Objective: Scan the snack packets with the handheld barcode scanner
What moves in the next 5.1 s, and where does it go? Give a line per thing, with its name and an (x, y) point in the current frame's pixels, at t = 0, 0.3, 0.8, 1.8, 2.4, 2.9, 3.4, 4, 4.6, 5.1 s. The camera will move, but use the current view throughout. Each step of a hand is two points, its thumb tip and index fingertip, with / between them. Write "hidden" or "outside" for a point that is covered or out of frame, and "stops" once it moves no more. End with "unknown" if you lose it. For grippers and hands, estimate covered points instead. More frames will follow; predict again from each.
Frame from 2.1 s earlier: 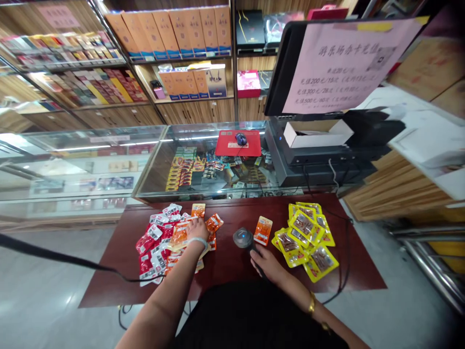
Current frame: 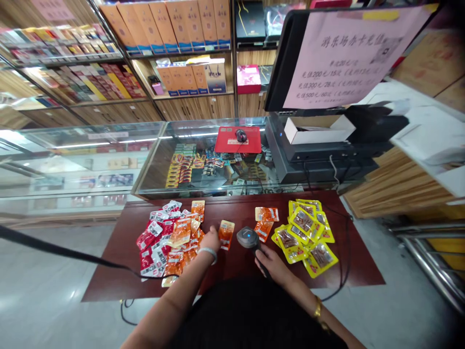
handheld barcode scanner: (249, 240) (249, 240) (241, 242) (238, 246) (239, 247) (239, 248) (238, 248) (243, 244) (240, 245) (237, 246)
orange snack packet: (226, 234) (231, 234) (241, 231) (247, 233) stops
orange snack packet: hidden hidden (180, 233) (193, 232) (236, 221) (258, 220) stops
orange snack packet: hidden hidden hidden hidden hidden (189, 233) (209, 225) (234, 229) (263, 233) (263, 233)
orange snack packet: hidden hidden hidden hidden hidden hidden hidden hidden (185, 237) (203, 222)
left hand: (223, 243)/(218, 232) (234, 241)/(231, 240) (237, 236)/(237, 234) (190, 232)/(189, 234) (230, 227)/(228, 227) (196, 236)/(181, 233) (208, 224)/(209, 229) unknown
right hand: (255, 251)/(254, 254) (254, 250)/(252, 252) (247, 252)/(246, 255) (243, 256)/(241, 257) (245, 258)/(242, 258) (245, 257)/(243, 258) (245, 259)/(243, 257) (249, 255)/(247, 257) (246, 255)/(244, 256) (244, 259)/(242, 257)

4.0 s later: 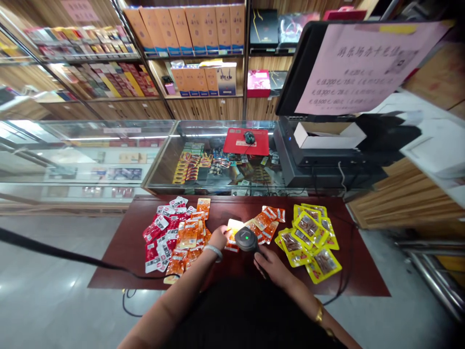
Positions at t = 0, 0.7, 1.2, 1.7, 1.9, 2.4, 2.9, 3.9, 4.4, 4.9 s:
orange snack packet: (239, 227) (268, 233) (268, 233) (268, 233) (268, 233) (268, 233) (268, 233) hidden hidden hidden
orange snack packet: hidden (191, 231) (209, 218) (227, 220) (254, 219) stops
orange snack packet: hidden hidden hidden hidden (192, 232) (194, 233) (231, 229) (265, 231) (265, 231) hidden
orange snack packet: hidden hidden hidden hidden hidden hidden (188, 241) (183, 239) (228, 234) (264, 228)

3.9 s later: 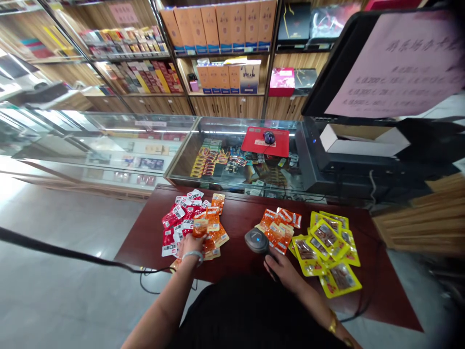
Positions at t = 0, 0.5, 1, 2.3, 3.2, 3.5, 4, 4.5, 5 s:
handheld barcode scanner: (259, 244) (260, 241) (262, 244) (260, 244) (266, 242) (270, 236) (271, 240) (267, 242) (270, 239)
orange snack packet: (199, 230) (243, 231) (280, 231) hidden hidden hidden hidden hidden hidden
orange snack packet: hidden hidden (214, 219) (251, 217) (268, 205) stops
orange snack packet: (217, 203) (217, 203) (217, 203) (217, 203) (237, 203) (253, 218) (274, 222) hidden hidden
orange snack packet: hidden hidden hidden hidden hidden hidden (224, 219) (226, 221) (252, 225)
left hand: (206, 235)/(197, 238) (243, 240)/(237, 236) (251, 231)/(246, 228) (247, 217)/(242, 218) (231, 204)/(229, 204) (247, 217)/(244, 217) (260, 221)/(258, 218) (221, 221)/(217, 219) (242, 221)/(241, 223)
right hand: (265, 256)/(261, 256) (267, 253)/(261, 252) (269, 255)/(264, 256) (267, 255)/(261, 256) (272, 252)/(266, 254) (277, 247)/(270, 247) (277, 251)/(271, 252) stops

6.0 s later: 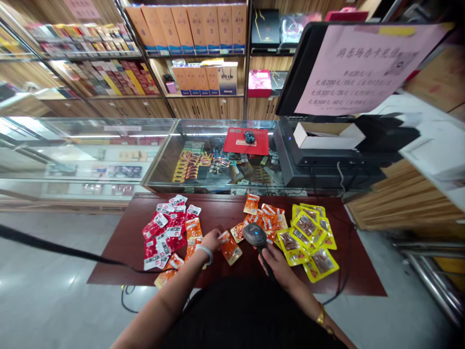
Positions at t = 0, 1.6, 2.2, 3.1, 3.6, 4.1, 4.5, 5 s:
handheld barcode scanner: (256, 238) (248, 244) (249, 241) (249, 243) (251, 239) (255, 242) stops
orange snack packet: (230, 248) (256, 227) hidden hidden hidden hidden hidden hidden
orange snack packet: (193, 229) (200, 227) (230, 218) (269, 220) hidden hidden hidden hidden
orange snack packet: hidden hidden (221, 243) (219, 243) (234, 229) (239, 226) (244, 223) hidden
orange snack packet: hidden (226, 260) (226, 260) (226, 260) (226, 260) (226, 260) (231, 253) (236, 232)
left hand: (225, 241)/(222, 239) (200, 231)/(196, 234) (225, 219)/(224, 222) (211, 249)/(209, 243) (227, 237)/(224, 233) unknown
right hand: (262, 249)/(258, 251) (253, 253)/(251, 256) (256, 252)/(251, 253) (255, 253)/(251, 252) (257, 250)/(251, 248) (262, 252)/(256, 253) stops

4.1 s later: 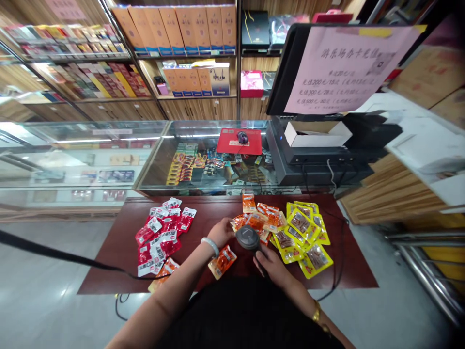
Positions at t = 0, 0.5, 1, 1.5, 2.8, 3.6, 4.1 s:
handheld barcode scanner: (249, 241) (250, 241) (251, 243) (248, 248) (215, 235) (225, 232) (227, 228)
orange snack packet: (222, 262) (226, 254) (231, 232) (233, 226) hidden hidden hidden
red and white snack packet: hidden hidden hidden hidden hidden (156, 233) (207, 223)
right hand: (256, 251)/(251, 252) (256, 251)/(251, 250) (258, 253)/(252, 254) (254, 257)/(250, 258) (220, 243)/(221, 247) (230, 239)/(228, 241) (233, 236)/(231, 239)

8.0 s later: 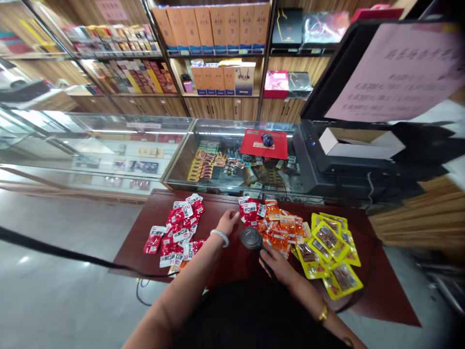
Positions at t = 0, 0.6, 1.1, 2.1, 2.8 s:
red and white snack packet: (193, 249) (198, 248) (232, 233) (254, 214) (254, 214)
orange snack packet: hidden hidden (183, 268) (188, 264) (213, 244)
left hand: (238, 214)/(236, 214) (197, 253)/(192, 240) (233, 236)/(228, 233) (199, 259)/(175, 257) (216, 255)/(202, 245)

